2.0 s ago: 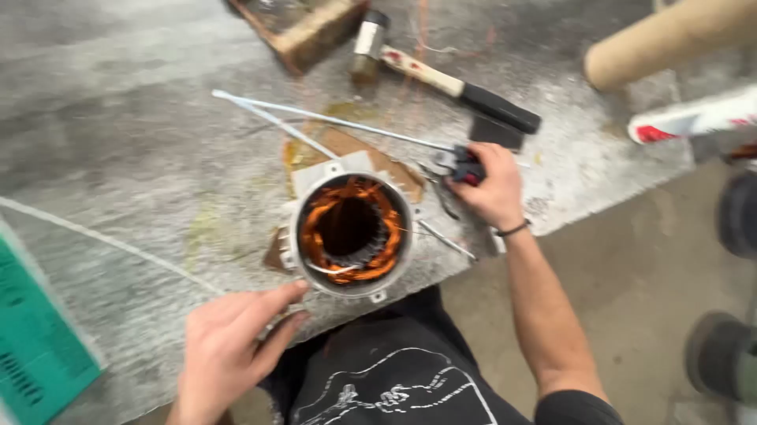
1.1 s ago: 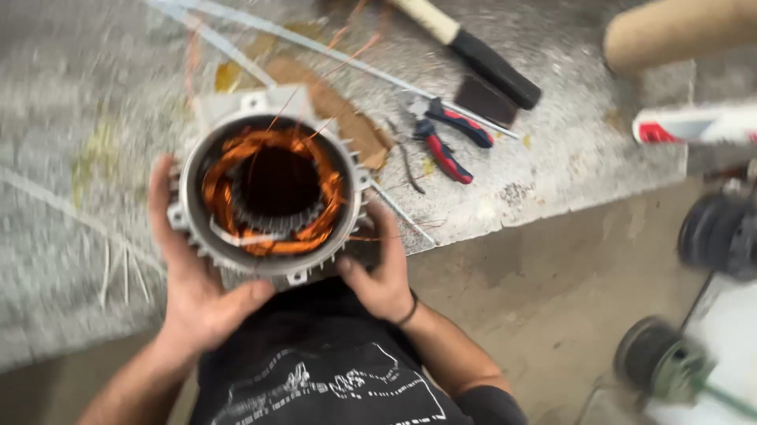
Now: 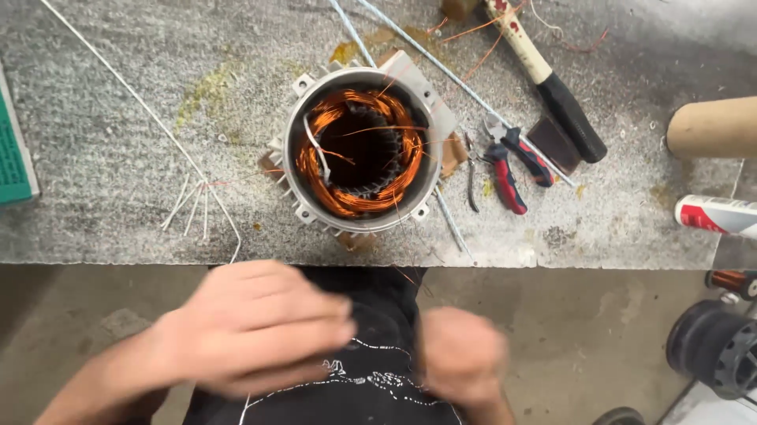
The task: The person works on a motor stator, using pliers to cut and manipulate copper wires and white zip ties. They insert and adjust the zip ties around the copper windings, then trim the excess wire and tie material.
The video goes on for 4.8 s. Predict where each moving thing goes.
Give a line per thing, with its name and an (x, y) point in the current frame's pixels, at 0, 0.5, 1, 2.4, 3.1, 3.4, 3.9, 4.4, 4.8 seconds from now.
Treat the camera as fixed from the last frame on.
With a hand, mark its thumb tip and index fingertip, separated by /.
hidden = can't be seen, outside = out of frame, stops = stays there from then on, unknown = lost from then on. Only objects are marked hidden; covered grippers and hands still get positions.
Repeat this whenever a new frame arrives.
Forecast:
red and blue cutting pliers: (511, 163) (511, 163) (511, 163) (537, 280) (660, 302) (513, 225) (505, 180) (503, 199) (503, 199)
short white sleeve: (176, 203) (176, 203) (176, 203) (176, 203) (176, 203) (176, 203) (176, 203) (176, 203) (191, 188)
left hand: (328, 363)/(341, 327) (429, 290)/(460, 269) (506, 320)/(517, 296) (556, 327)/(571, 310) (126, 119)/(145, 67) outside (87, 275)/(81, 267) (176, 210)/(169, 208) (174, 196)/(164, 200)
right hand: (443, 387)/(437, 368) (466, 320)/(479, 310) (629, 258)/(635, 229) (552, 263)/(579, 221) (601, 279)/(621, 253) (498, 228)/(526, 205) (511, 194)/(535, 183) (469, 250)/(477, 247) (445, 274)/(455, 271)

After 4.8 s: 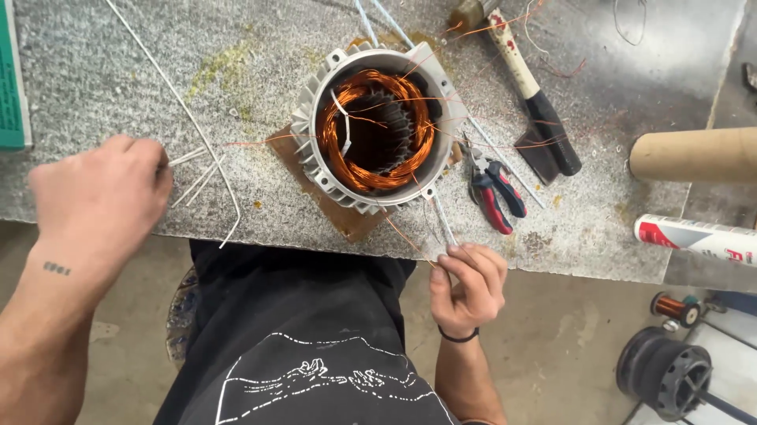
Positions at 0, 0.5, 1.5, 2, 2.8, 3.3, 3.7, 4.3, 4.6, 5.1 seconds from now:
short white sleeve: (180, 158) (126, 180) (489, 298) (502, 286) (508, 289) (505, 288) (506, 289) (482, 310) (455, 290) (429, 258)
left hand: (162, 162)/(150, 167) (137, 194)/(132, 182) (439, 260)/(473, 241) (427, 260)/(468, 235) (420, 256)/(463, 234) (424, 253)/(467, 232) (425, 253)/(467, 233) (396, 250)/(425, 229) (390, 243)/(412, 227) (394, 229)/(407, 208)
right hand: (433, 263)/(443, 260) (388, 334)/(399, 322) (493, 315)/(495, 286) (505, 314)/(497, 266) (502, 313)/(501, 264) (508, 307)/(503, 261) (507, 313)/(502, 264) (463, 308)/(489, 292) (426, 274)/(446, 270) (406, 239)/(422, 238)

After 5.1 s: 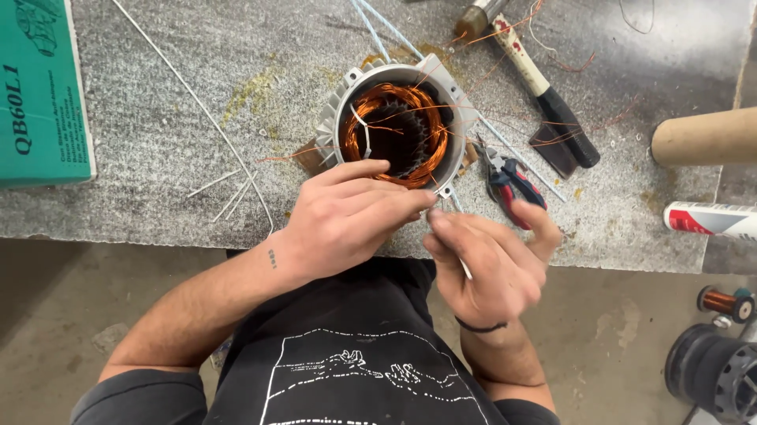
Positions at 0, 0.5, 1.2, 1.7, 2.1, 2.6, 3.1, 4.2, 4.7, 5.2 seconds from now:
short white sleeve: (451, 246) (452, 232) (437, 215) (427, 210) (423, 206) (416, 205) (407, 193) hidden hidden hidden
short white sleeve: (214, 183) (214, 183) (214, 183) (214, 183) (214, 183) (214, 183) (214, 183) hidden (236, 180) (285, 275)
left hand: (417, 216)/(429, 194) (413, 213)/(413, 204) (407, 224)/(419, 211) (401, 228)/(409, 210) (407, 219)/(399, 209) (401, 212)/(403, 198) (394, 200)/(402, 184) (237, 205)/(246, 196) (213, 196)/(208, 194) (264, 277)/(270, 257)
right hand: (429, 224)/(444, 221) (446, 243)/(466, 236) (450, 221)/(479, 230) (416, 219)/(450, 223) (448, 217)/(482, 225) (414, 198)/(443, 199) (420, 186)/(441, 197) (641, 279)/(616, 255) (504, 248)/(494, 230) (380, 321)/(384, 309)

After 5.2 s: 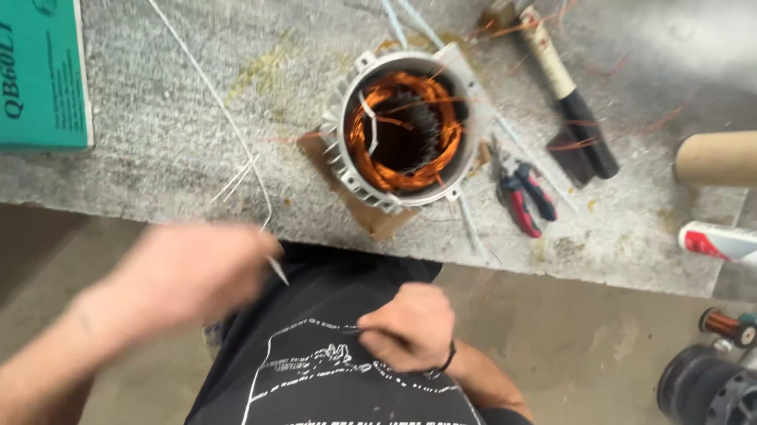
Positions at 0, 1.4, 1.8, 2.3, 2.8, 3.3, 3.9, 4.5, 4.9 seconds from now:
short white sleeve: (276, 267) (488, 295) (633, 221) (621, 193) (619, 197) (619, 200) (604, 208) (548, 182) (502, 178)
left hand: (253, 266)/(261, 246) (454, 191)/(453, 186) (549, 219)/(557, 201) (540, 211)/(583, 189) (544, 208)/(583, 191) (548, 210)/(578, 191) (511, 200)/(525, 174) (471, 179)/(461, 161) (464, 192)/(486, 168)
right hand: (367, 323)/(372, 311) (496, 294)/(510, 292) (657, 235)/(685, 231) (655, 208)/(678, 193) (650, 209)/(667, 197) (645, 212)/(670, 199) (624, 210)/(649, 201) (536, 177)/(561, 174) (487, 179)/(506, 178)

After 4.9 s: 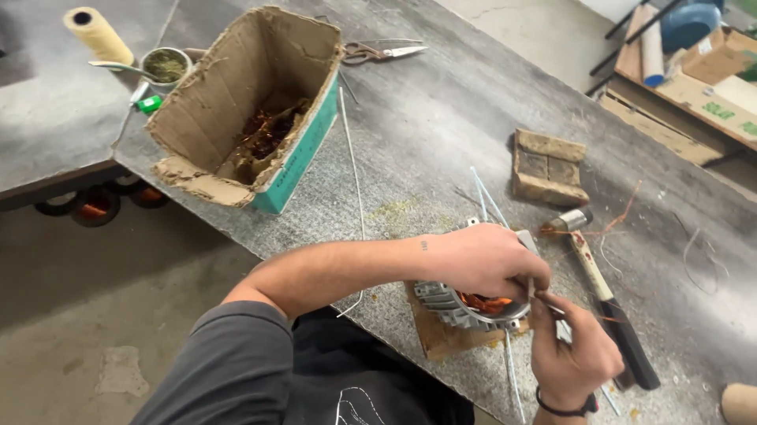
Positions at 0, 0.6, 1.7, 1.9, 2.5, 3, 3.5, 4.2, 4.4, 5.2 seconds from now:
red and blue cutting pliers: (559, 344) (559, 344) (559, 344) (559, 344) (559, 344) (559, 344) (559, 344) outside outside (569, 390)
short white sleeve: (549, 306) (560, 279) hidden hidden (505, 278) (511, 268) stops
short white sleeve: hidden hidden hidden (375, 238) (375, 238) (357, 252) hidden hidden hidden (586, 365)
long folded bluish-white sleeving: (494, 207) (494, 207) (494, 207) (494, 207) (494, 207) (494, 207) (494, 207) (494, 207) (494, 207) (558, 280)
left hand: (520, 299)/(539, 288) (519, 288)/(527, 273) (500, 271)/(514, 258) (478, 292)/(488, 277) (493, 293)/(496, 283) (342, 274)/(345, 266) (342, 254)/(345, 239) (453, 375)/(478, 378) (510, 364)/(533, 364) (569, 367)/(575, 362)
right hand: (539, 296)/(554, 298) (569, 276)/(574, 283) (591, 299)/(598, 281) (534, 284)/(545, 263) (512, 294)/(517, 280) (519, 372)/(527, 366) (580, 371)/(589, 369) outside/(628, 415) outside/(521, 423) (548, 398)/(578, 374)

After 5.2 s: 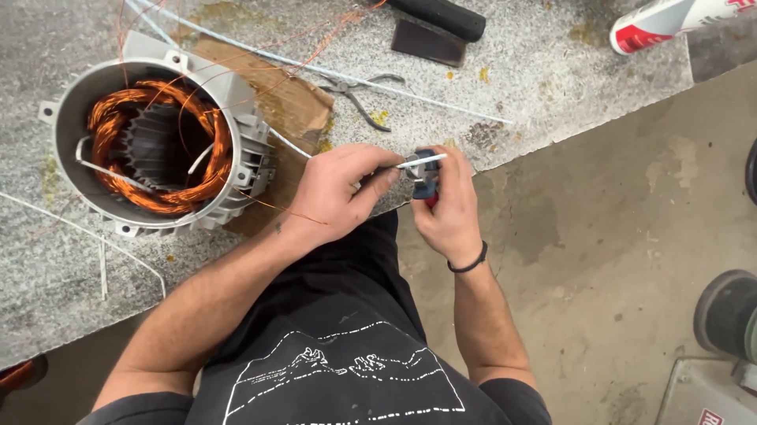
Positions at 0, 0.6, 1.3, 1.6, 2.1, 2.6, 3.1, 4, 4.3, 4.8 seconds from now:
red and blue cutting pliers: (426, 177) (413, 172) (412, 181) (410, 178) (445, 163) (431, 171) (412, 172) (398, 169) stops
short white sleeve: (396, 168) (393, 165) hidden hidden hidden hidden hidden (368, 170) (371, 170) hidden
long folded bluish-white sleeving: (319, 71) (320, 73) (307, 74) (305, 73) (298, 71) (307, 71) (318, 53) (325, 92) stops
left hand: (394, 175)/(397, 161) (388, 175)/(391, 159) (410, 182)/(409, 173) (403, 172)/(398, 166) (356, 201)/(365, 185) (338, 169)/(355, 147) (384, 172)/(380, 157) (383, 179)/(378, 158) (384, 180)/(377, 159) (395, 177)/(396, 161)
right hand: (424, 193)/(426, 149) (417, 186)/(416, 149) (407, 184)/(410, 160) (409, 174)/(411, 158) (446, 169)/(452, 144) (438, 176)/(438, 150) (426, 174)/(420, 147) (404, 174)/(399, 136) (403, 173)/(403, 148) (403, 166)/(404, 151)

